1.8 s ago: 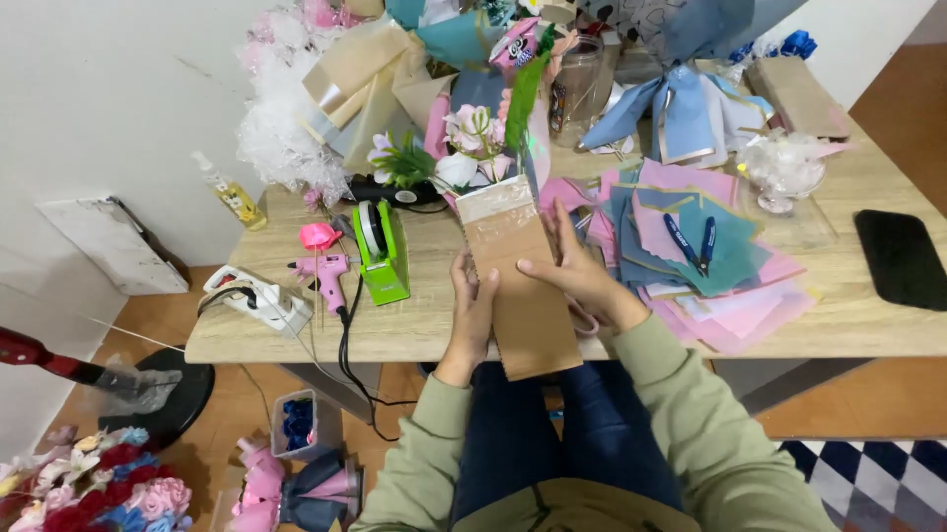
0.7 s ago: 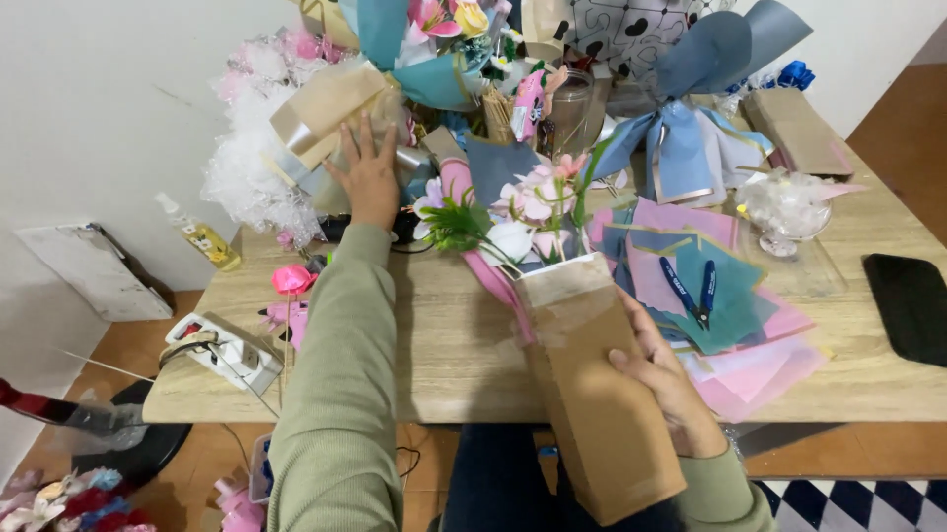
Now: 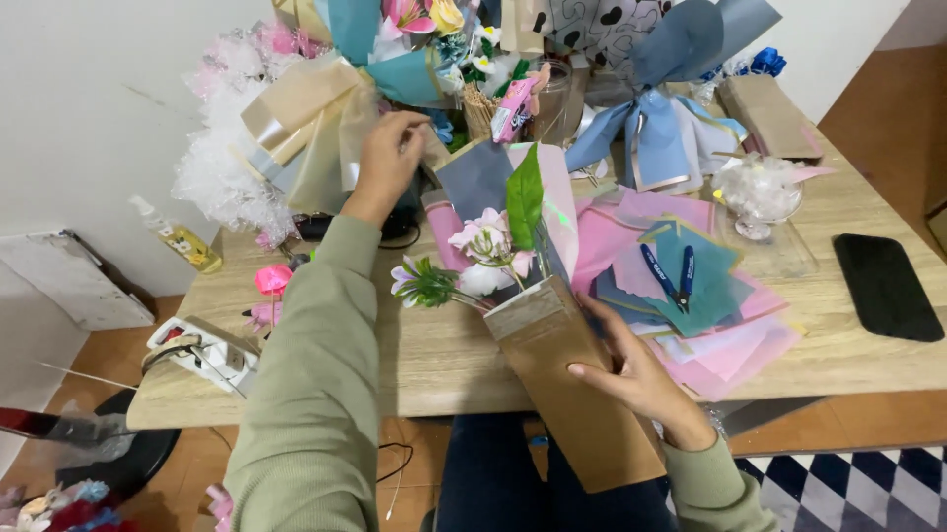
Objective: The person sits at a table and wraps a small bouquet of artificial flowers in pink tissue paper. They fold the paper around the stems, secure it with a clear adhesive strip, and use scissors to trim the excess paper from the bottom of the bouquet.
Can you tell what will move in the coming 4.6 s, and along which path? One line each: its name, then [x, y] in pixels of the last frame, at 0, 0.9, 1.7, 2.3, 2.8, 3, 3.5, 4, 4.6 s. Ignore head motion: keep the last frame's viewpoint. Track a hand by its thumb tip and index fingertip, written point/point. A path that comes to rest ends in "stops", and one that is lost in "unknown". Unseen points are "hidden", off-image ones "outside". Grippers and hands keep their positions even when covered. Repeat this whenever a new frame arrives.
flower bouquet on a cardboard base: [530, 310] [518, 333] [534, 432] [533, 463] [541, 469] [535, 467] [537, 451] stops
pink wrapping paper with gold stripe: [595, 244] [579, 260] [680, 375] [688, 440] [675, 409] [632, 396] [609, 376] [610, 379] [641, 395]
pink panda packet: [513, 108] [556, 44] hidden hidden hidden hidden hidden hidden hidden
left hand: [424, 126]/[430, 119] [496, 85]/[463, 69] [551, 524]/[468, 434] [527, 488]/[504, 442] [566, 515]/[479, 433] [545, 470]/[500, 417] [557, 472]/[512, 437] [560, 477]/[512, 440] [552, 471]/[509, 439]
right hand: [570, 373]/[579, 295] [555, 385]/[553, 319] outside/[590, 467] outside/[588, 519] [591, 509]/[606, 482] [559, 494]/[591, 453] [557, 483]/[570, 446] [567, 478]/[572, 445] [581, 481]/[581, 478]

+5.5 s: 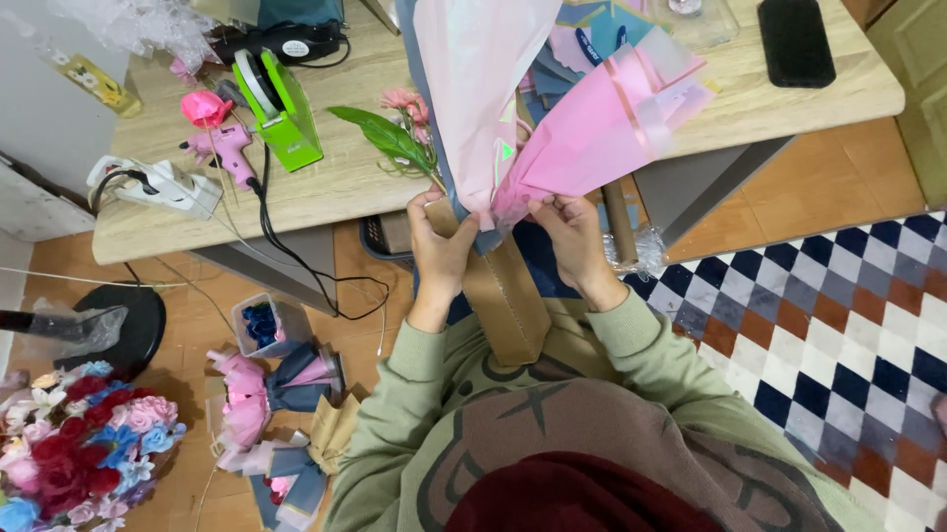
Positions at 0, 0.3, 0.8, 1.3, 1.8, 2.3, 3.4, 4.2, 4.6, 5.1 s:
flower bouquet on a cardboard base: [469, 192] [461, 194] [448, 200] [425, 182] [418, 135] [397, 100] [337, 110] stops
pink wrapping paper with gold stripe: [599, 130] [629, 125] [694, 117] [780, 100] [862, 86] [873, 38] [593, 73] [452, 102] [442, 112] [448, 127]
crumpled clear adhesive tape: [511, 219] [532, 213] [561, 198] [640, 160] [716, 135] [711, 125] [548, 228] [524, 201] [533, 201] [544, 204]
left hand: [474, 215]/[439, 195] [462, 221]/[429, 204] [442, 227]/[419, 196] [421, 204]/[384, 164] [411, 164]/[390, 132] [386, 122]/[376, 105] [523, 193]/[503, 127] [477, 192]/[472, 178] [472, 200]/[472, 218] [486, 219]/[482, 238]
right hand: [525, 198]/[526, 202] [562, 182]/[562, 182] [609, 164]/[615, 164] [680, 149]/[689, 142] [763, 120]/[772, 110] [764, 102]/[772, 113] [560, 190]/[550, 159] [520, 202]/[528, 180] [534, 198]/[532, 187] [548, 193]/[540, 189]

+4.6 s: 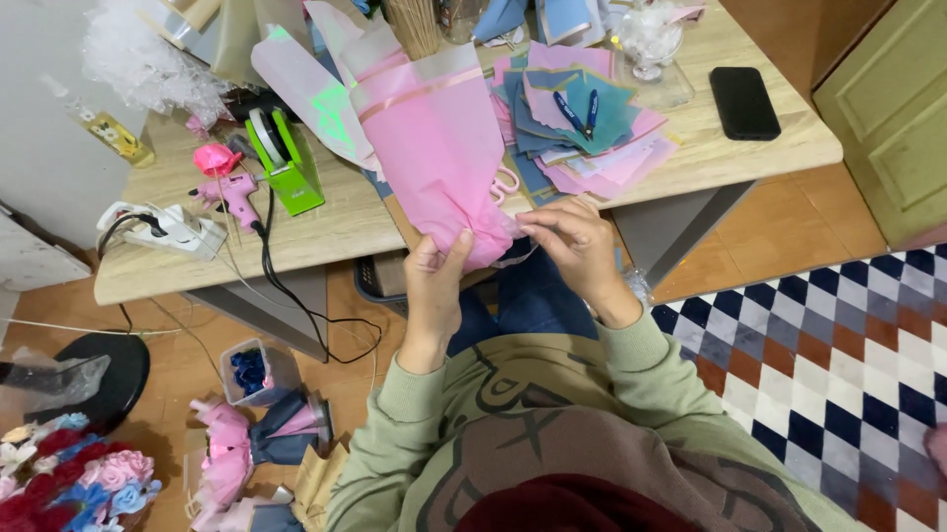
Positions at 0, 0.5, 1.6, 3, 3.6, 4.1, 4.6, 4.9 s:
pink wrapping paper with gold stripe: [436, 155] [442, 168] [488, 241] [547, 196] [531, 202] [522, 212] [536, 216] [524, 235]
crumpled clear adhesive tape: [518, 231] [528, 233] [559, 239] [549, 223] [539, 225] [541, 231] [547, 238] [551, 233]
left hand: [463, 233]/[463, 249] [476, 249]/[473, 266] [513, 273]/[534, 254] [517, 265]/[515, 271] [492, 265]/[489, 272] [480, 258]/[476, 267] [493, 266]/[496, 254] [494, 259]/[501, 253]
right hand: [519, 228]/[517, 218] [531, 223]/[524, 220] [561, 253]/[555, 216] [549, 233]/[553, 211] [547, 229]/[539, 220] [554, 219]/[542, 233] [567, 221]/[543, 230] [546, 251]/[545, 223]

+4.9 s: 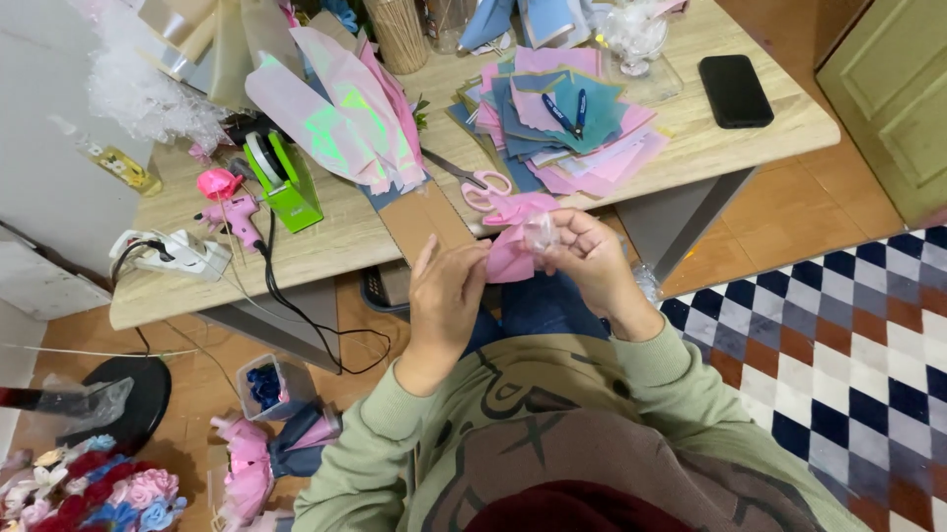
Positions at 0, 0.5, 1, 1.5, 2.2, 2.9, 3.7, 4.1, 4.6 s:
pink wrapping paper with gold stripe: [513, 233] [528, 212] [519, 219] [515, 218] [508, 218] [506, 224] [526, 229] [525, 255] [548, 240]
crumpled clear adhesive tape: [542, 231] [518, 249] [512, 252] [524, 245] [522, 238] [528, 232] [577, 198] [567, 195] [677, 171]
left hand: [485, 259]/[491, 253] [508, 267]/[499, 260] [499, 260]/[494, 261] [504, 264]/[496, 271] [496, 255]/[492, 268] [471, 253]/[486, 269] [453, 267]/[457, 271] [472, 271]/[469, 273] [421, 269]/[426, 263]
right hand: [537, 248]/[535, 220] [525, 254]/[523, 238] [519, 259]/[516, 243] [527, 255]/[521, 247] [524, 246]/[517, 241] [531, 239]/[527, 237] [590, 202]/[586, 194] [561, 232]/[579, 181] [681, 175]/[690, 149]

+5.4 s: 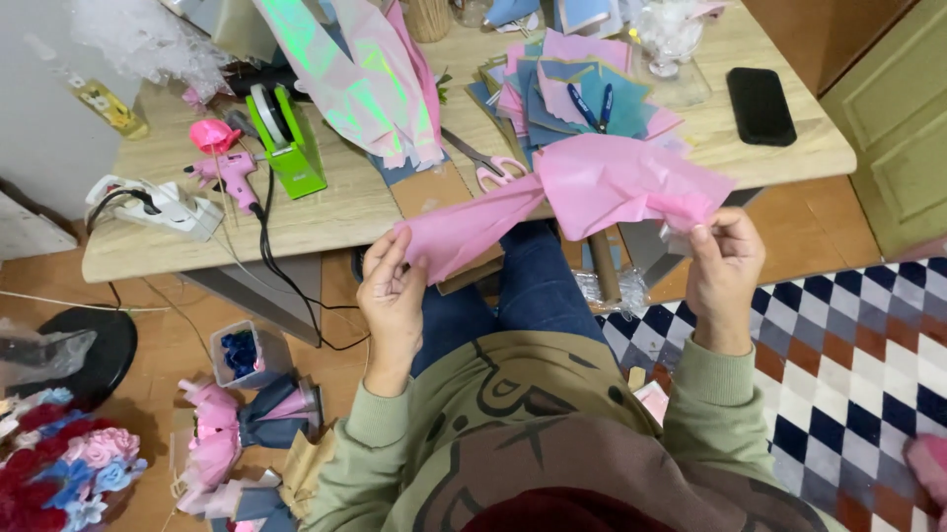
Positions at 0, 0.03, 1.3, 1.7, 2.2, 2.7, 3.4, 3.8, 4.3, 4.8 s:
pink wrapping paper with gold stripe: [570, 192] [567, 193] [549, 259] [556, 261] [544, 246] [546, 291] [546, 251] [564, 299] [573, 316] [576, 291]
crumpled clear adhesive tape: [684, 233] [684, 233] [563, 220] [602, 193] [572, 250] [561, 303] [573, 266] [591, 275] [604, 271] [643, 249]
left hand: [421, 262]/[400, 233] [422, 262]/[401, 232] [532, 318]/[538, 323] [545, 349]/[562, 349] [512, 294]/[526, 272] [556, 284]/[552, 276] [541, 278]/[544, 257] [557, 288]/[557, 284] [555, 293]/[568, 291] [547, 309]/[561, 309]
right hand: [690, 222]/[695, 224] [697, 223]/[695, 223] [545, 275]/[576, 208] [582, 227]/[622, 176] [598, 275]/[584, 238] [559, 311]/[552, 290] [570, 276]/[575, 264] [574, 276]/[585, 259] [576, 270]/[577, 263] [641, 236]/[641, 235]

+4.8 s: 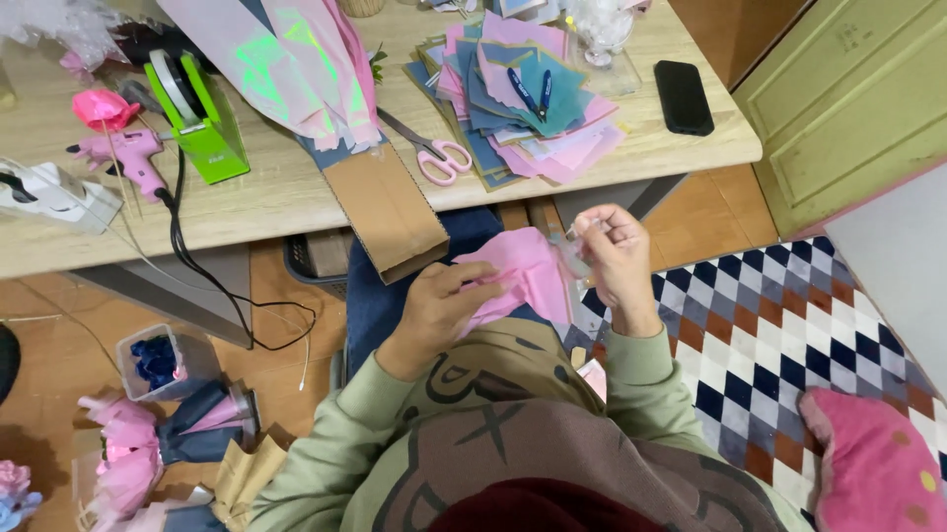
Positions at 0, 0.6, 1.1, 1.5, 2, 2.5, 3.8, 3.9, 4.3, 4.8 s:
pink wrapping paper with gold stripe: [521, 273] [509, 281] [514, 232] [499, 191] [489, 193] [498, 177] [529, 191] [540, 206] [536, 207] [469, 177]
crumpled clear adhesive tape: [583, 231] [664, 144] outside outside hidden hidden hidden hidden hidden hidden
left hand: [492, 293]/[507, 292] [433, 277]/[445, 276] [424, 229]/[428, 228] [405, 183]/[410, 182] [399, 188]/[402, 179] [404, 171]/[407, 162] [451, 252]/[435, 226] [464, 254]/[430, 208] [502, 238]/[503, 226] [474, 219]/[464, 209]
right hand: [581, 218]/[581, 217] [675, 153]/[668, 134] outside [580, 16]/outside outside [623, 28]/[618, 9] [541, 202]/[570, 167] [543, 202]/[573, 164] [532, 223]/[568, 169] [491, 234]/[482, 232]

